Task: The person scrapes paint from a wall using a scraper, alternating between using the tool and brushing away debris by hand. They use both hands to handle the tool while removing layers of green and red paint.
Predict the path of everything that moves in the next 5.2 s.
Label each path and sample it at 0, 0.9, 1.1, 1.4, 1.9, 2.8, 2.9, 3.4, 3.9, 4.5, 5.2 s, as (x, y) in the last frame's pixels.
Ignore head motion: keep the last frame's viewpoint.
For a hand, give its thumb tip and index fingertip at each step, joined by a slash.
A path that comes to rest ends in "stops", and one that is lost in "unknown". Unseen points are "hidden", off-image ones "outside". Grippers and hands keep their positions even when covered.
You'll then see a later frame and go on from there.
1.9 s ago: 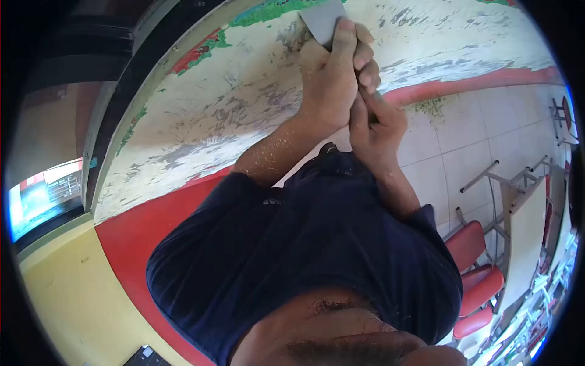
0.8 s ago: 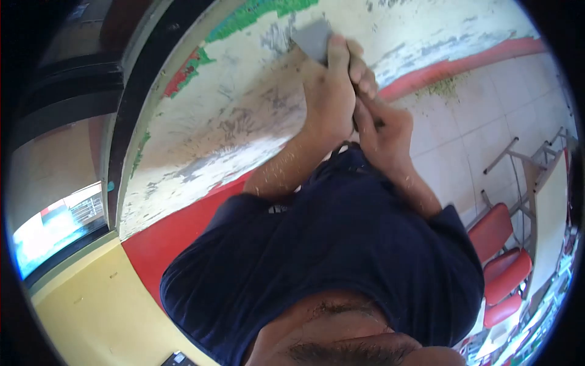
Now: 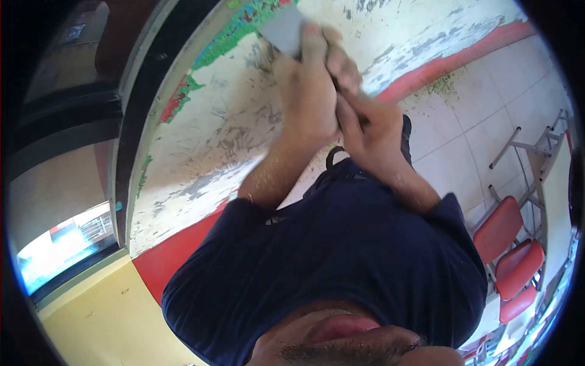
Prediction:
metal paint scraper with green handle: (313, 64) (324, 76) (321, 75) (316, 80) (289, 73) (296, 89) (291, 82) (305, 80) (312, 83) (327, 75) (321, 72)
left hand: (308, 25)/(336, 44) (314, 39)/(338, 50) (311, 40)/(336, 54) (306, 40)/(330, 57) (272, 31)/(305, 49) (281, 52)/(308, 65) (270, 47)/(301, 57) (290, 45)/(317, 54) (300, 33)/(325, 54) (321, 30)/(344, 47) (314, 26)/(333, 44)
right hand: (335, 101)/(332, 88) (345, 112)/(341, 103) (343, 111)/(339, 103) (332, 109)/(329, 103) (319, 109)/(317, 105) (318, 122)/(318, 118) (318, 116)/(316, 111) (327, 115)/(324, 110) (333, 105)/(330, 97) (343, 105)/(338, 90) (343, 105)/(340, 97)

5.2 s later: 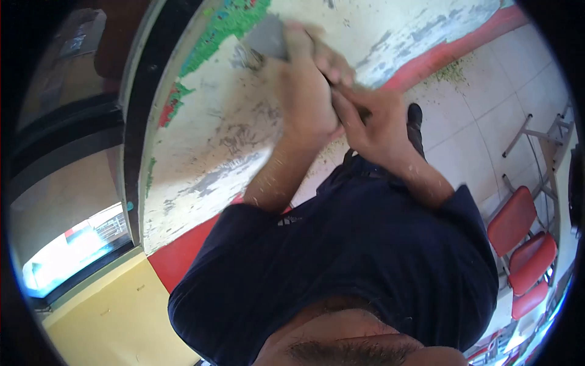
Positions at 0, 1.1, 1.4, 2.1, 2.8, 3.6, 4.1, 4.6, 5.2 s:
metal paint scraper with green handle: (305, 64) (427, 45) (302, 97) (269, 98) (273, 95) (270, 93) (244, 96) (244, 91) (507, 124)
left hand: (290, 20)/(312, 35) (156, 156)/(124, 175) (272, 137)/(271, 112) (235, 72)/(266, 81) (238, 72)/(271, 83) (249, 73)/(284, 93) (211, 82)/(258, 100) (208, 79)/(255, 96) (253, 77)/(208, 54)
right hand: (333, 96)/(329, 88) (427, 82)/(434, 41) (320, 118)/(308, 87) (301, 128)/(292, 113) (303, 128)/(296, 113) (296, 122)/(285, 106) (279, 128)/(269, 121) (282, 120)/(270, 114) (497, 140)/(508, 113)

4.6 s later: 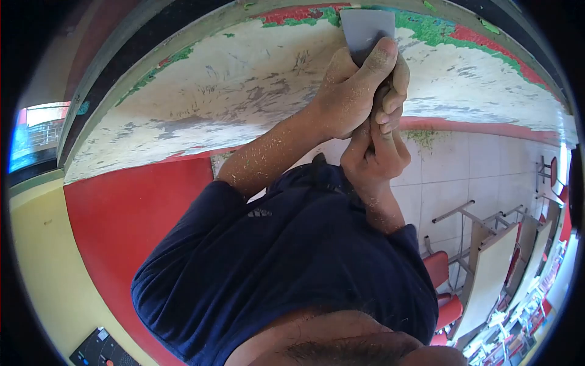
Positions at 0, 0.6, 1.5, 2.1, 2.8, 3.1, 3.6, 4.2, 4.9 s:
metal paint scraper with green handle: (375, 73) (490, 207) (453, 289) (451, 318) (448, 254) (423, 220) (427, 185) (458, 144) (484, 139)
left hand: (385, 41)/(397, 92) (363, 62)/(377, 16) (492, 104)/(519, 102) (325, 174)/(326, 170) (272, 152)/(272, 146) (350, 158)/(353, 149) (456, 160)/(455, 160) (464, 132)/(461, 140) (487, 133)/(483, 138)
right hand: (364, 116)/(364, 105) (481, 214)/(492, 201) (448, 293)/(451, 284) (446, 321)/(450, 313) (444, 259)/(447, 249) (414, 231)/(427, 214) (418, 203)/(433, 188) (457, 157)/(462, 148) (483, 146)/(487, 141)

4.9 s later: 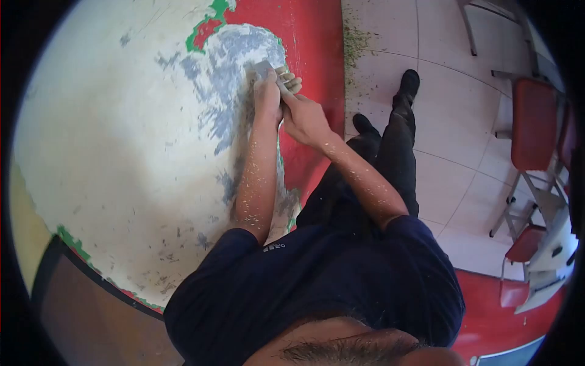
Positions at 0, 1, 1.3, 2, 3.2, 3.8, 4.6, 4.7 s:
metal paint scraper with green handle: (279, 87) (267, 55) (257, 43) (262, 33) (268, 17) (247, 26) (253, 17) (259, 15)
left hand: (270, 69)/(284, 70) (247, 37)/(271, 39) (233, 34)/(255, 27) (244, 26)/(260, 16) (246, 16)/(262, 10) (222, 31)/(231, 19) (226, 19)/(240, 10) (235, 16)/(251, 8)
right hand: (288, 108)/(280, 85) (285, 74)/(275, 54) (278, 52)/(263, 44) (277, 31)/(262, 32) (292, 19)/(273, 17) (270, 25)/(255, 24) (274, 21)/(256, 12) (279, 21)/(261, 13)

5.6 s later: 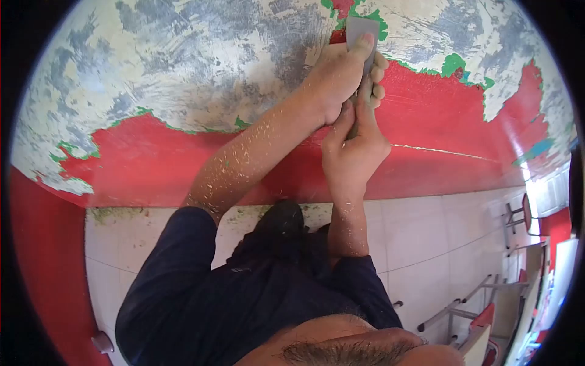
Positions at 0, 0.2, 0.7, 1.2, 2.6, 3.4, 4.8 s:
metal paint scraper with green handle: (364, 75) (356, 84) (350, 75) (355, 69) (354, 76) (349, 59) (342, 83)
left hand: (368, 42)/(379, 71) (361, 48)/(376, 76) (354, 42)/(371, 71) (359, 39)/(377, 69) (360, 54)/(379, 77) (350, 30)/(368, 46) (347, 43)/(363, 71)
right hand: (347, 105)/(365, 79) (348, 116)/(359, 86) (343, 107)/(358, 77) (347, 98)/(361, 69) (354, 99)/(361, 66) (353, 86)/(359, 61) (336, 105)/(360, 71)

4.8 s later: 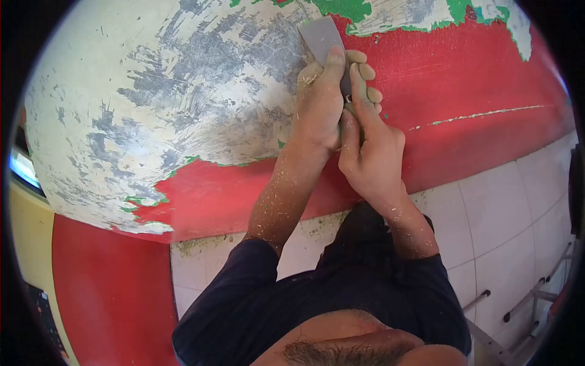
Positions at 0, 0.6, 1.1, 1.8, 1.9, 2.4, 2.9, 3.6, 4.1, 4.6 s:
metal paint scraper with green handle: (343, 81) (342, 48) (310, 29) (325, 37) (326, 37) (347, 41) (363, 50) (352, 59) (331, 44) (332, 42)
left hand: (328, 36)/(361, 57) (339, 36)/(338, 37) (298, 24)/(334, 32) (305, 13)/(341, 25) (310, 12)/(348, 26) outside/(356, 8) (345, 4)/(366, 14) (339, 19)/(357, 29) outside/(335, 4) outside/(336, 10)
right hand: (346, 106)/(352, 60) (335, 99)/(343, 59) (337, 87)/(345, 56) (346, 88)/(335, 53) (351, 93)/(342, 57) (355, 91)/(351, 54) (367, 98)/(368, 64) (362, 103)/(360, 68) (351, 89)/(341, 60) (348, 93)/(343, 73)

